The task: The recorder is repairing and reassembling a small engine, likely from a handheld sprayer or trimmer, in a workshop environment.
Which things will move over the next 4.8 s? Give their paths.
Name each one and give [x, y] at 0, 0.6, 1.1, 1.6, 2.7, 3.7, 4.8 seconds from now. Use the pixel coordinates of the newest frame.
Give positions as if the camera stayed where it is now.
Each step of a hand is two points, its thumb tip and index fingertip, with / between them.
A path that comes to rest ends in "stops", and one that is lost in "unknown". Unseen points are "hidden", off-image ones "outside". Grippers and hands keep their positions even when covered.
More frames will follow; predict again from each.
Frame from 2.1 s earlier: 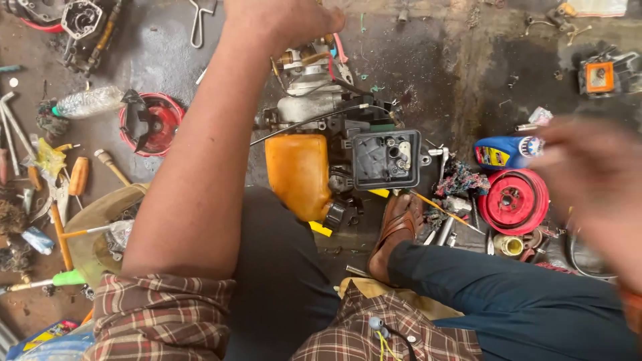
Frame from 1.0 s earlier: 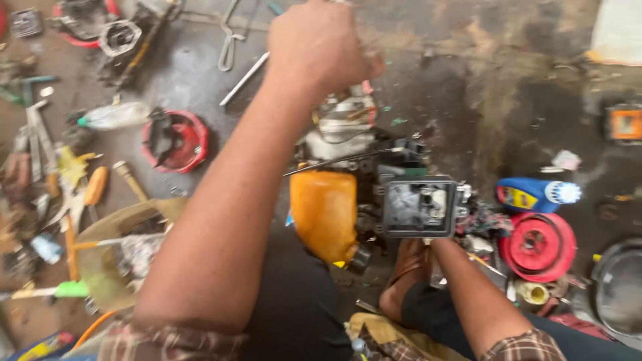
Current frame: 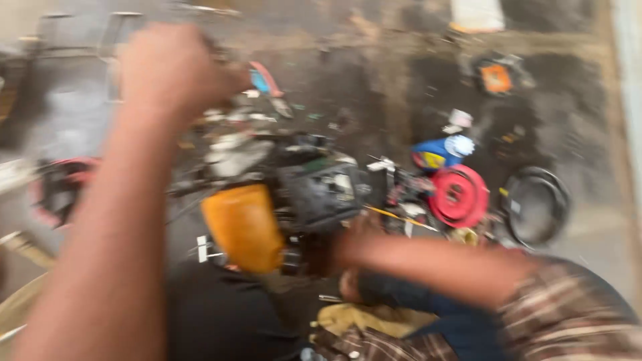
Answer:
small engine with orange fuel tank: [266, 180] [253, 183] [256, 183] [259, 184] [257, 198] [265, 198] [268, 199]
left hand: [252, 81]/[209, 76] [225, 68]/[204, 81] unknown
right hand: [357, 251]/[349, 235] [496, 250]/[487, 238] [481, 194]/[481, 192] [480, 187]/[485, 188] [256, 146]/[253, 145] [255, 148]/[258, 144] [266, 145]/[272, 140]

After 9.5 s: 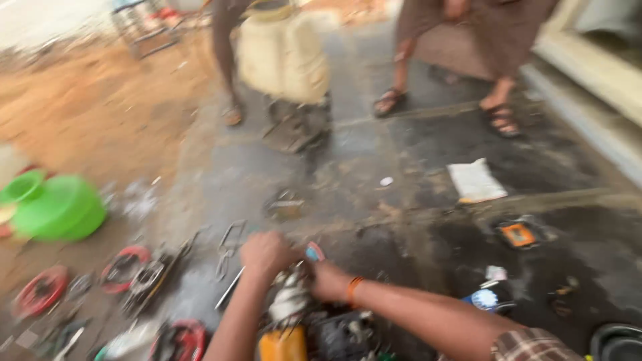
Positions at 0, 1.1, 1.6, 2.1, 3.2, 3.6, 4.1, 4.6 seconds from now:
small engine with orange fuel tank: [301, 321] [303, 322] [299, 326] [305, 318] [303, 331] [271, 318] [264, 317] [273, 356]
left hand: [307, 254]/[281, 251] [301, 254]/[275, 254] [295, 254]/[276, 253] [301, 253]/[282, 247] [306, 261]/[280, 264] [261, 252]/[244, 255] [241, 275]/[247, 264] [270, 276]/[245, 275]
right hand: [304, 283]/[303, 274] [303, 284]/[305, 282] [305, 285]/[306, 282] [310, 281]/[312, 280] [602, 285]/[578, 268] outside outside outside

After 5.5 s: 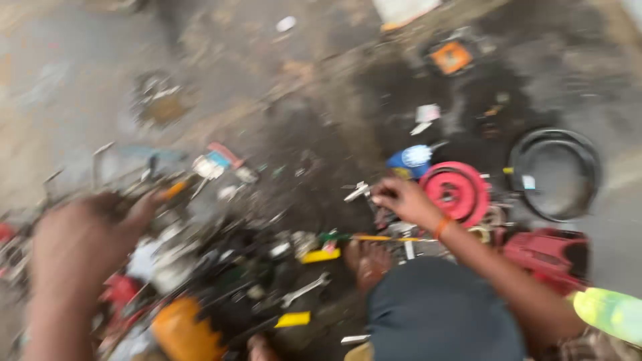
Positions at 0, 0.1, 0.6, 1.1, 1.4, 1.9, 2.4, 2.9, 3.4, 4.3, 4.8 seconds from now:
small engine with orange fuel tank: [201, 281] [205, 268] [198, 278] [219, 286] [211, 281] [226, 248] [222, 241] [218, 242] [223, 244] [220, 252] [226, 248]
left hand: [159, 202]/[132, 220] [163, 200]/[133, 211] [160, 214]/[140, 223] [164, 212]/[144, 221] [168, 207]/[146, 218] [175, 197]/[159, 201] [183, 203]/[158, 211] [184, 206]/[159, 216] [186, 205]/[163, 216] [187, 208]/[163, 220] [186, 208]/[163, 214]
right hand: [377, 204]/[375, 198] [422, 203]/[424, 198] [433, 189]/[437, 183] [398, 181]/[396, 174] [243, 199]/[240, 204] [230, 195]/[230, 196] [240, 192]/[242, 191] [240, 195]/[242, 195] [241, 200]/[235, 200] [244, 202]/[240, 205] [241, 203]/[240, 204]

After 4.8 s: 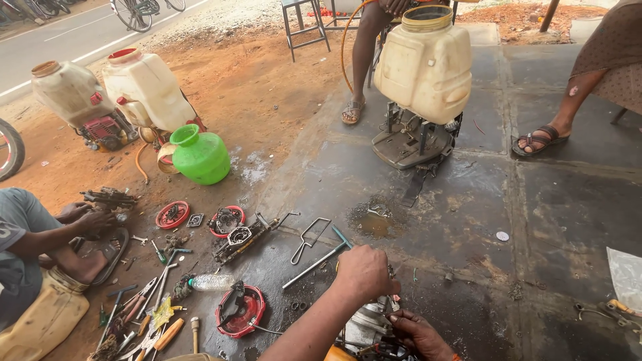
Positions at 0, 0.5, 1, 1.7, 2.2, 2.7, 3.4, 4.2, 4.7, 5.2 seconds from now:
small engine with orange fuel tank: [368, 338] [365, 336] [372, 330] [367, 314] [367, 325] [367, 326] [370, 341] [377, 342] [381, 318] [378, 331]
left hand: [393, 289]/[373, 278] [394, 289]/[373, 280] [402, 292]/[376, 280] [395, 289]/[373, 280] [398, 289]/[376, 279] [406, 292]/[378, 282] [402, 299]/[376, 283] [411, 301]/[386, 285] [419, 292]/[396, 286] [418, 297]/[396, 284]
right hand: [393, 317]/[390, 317] [393, 316]/[390, 318] [393, 315]/[387, 317] [389, 314]/[384, 313] [392, 315]/[386, 316] [395, 319]/[392, 318] [397, 324]/[393, 322] [407, 317]/[402, 319] unknown

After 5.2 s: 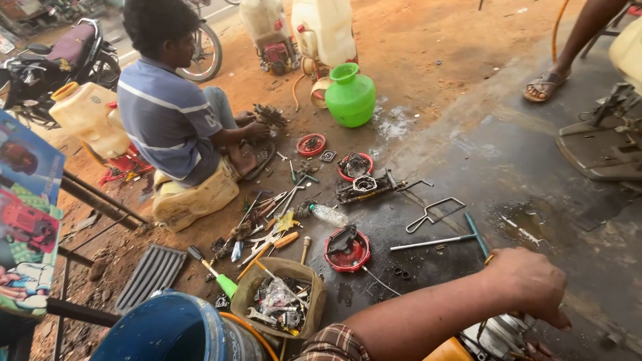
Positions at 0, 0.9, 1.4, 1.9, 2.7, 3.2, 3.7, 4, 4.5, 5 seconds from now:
small engine with orange fuel tank: [492, 343] [480, 353] outside [482, 331] [472, 346] [476, 354] [473, 354] [469, 355] [465, 353] outside
left hand: [567, 338]/[535, 308] [561, 338]/[529, 301] [553, 338]/[524, 301] [557, 326]/[524, 291] [552, 329]/[515, 290] [555, 329]/[521, 293] [554, 326]/[520, 293] [549, 327]/[517, 291] [542, 325]/[511, 293] [531, 314]/[504, 287]

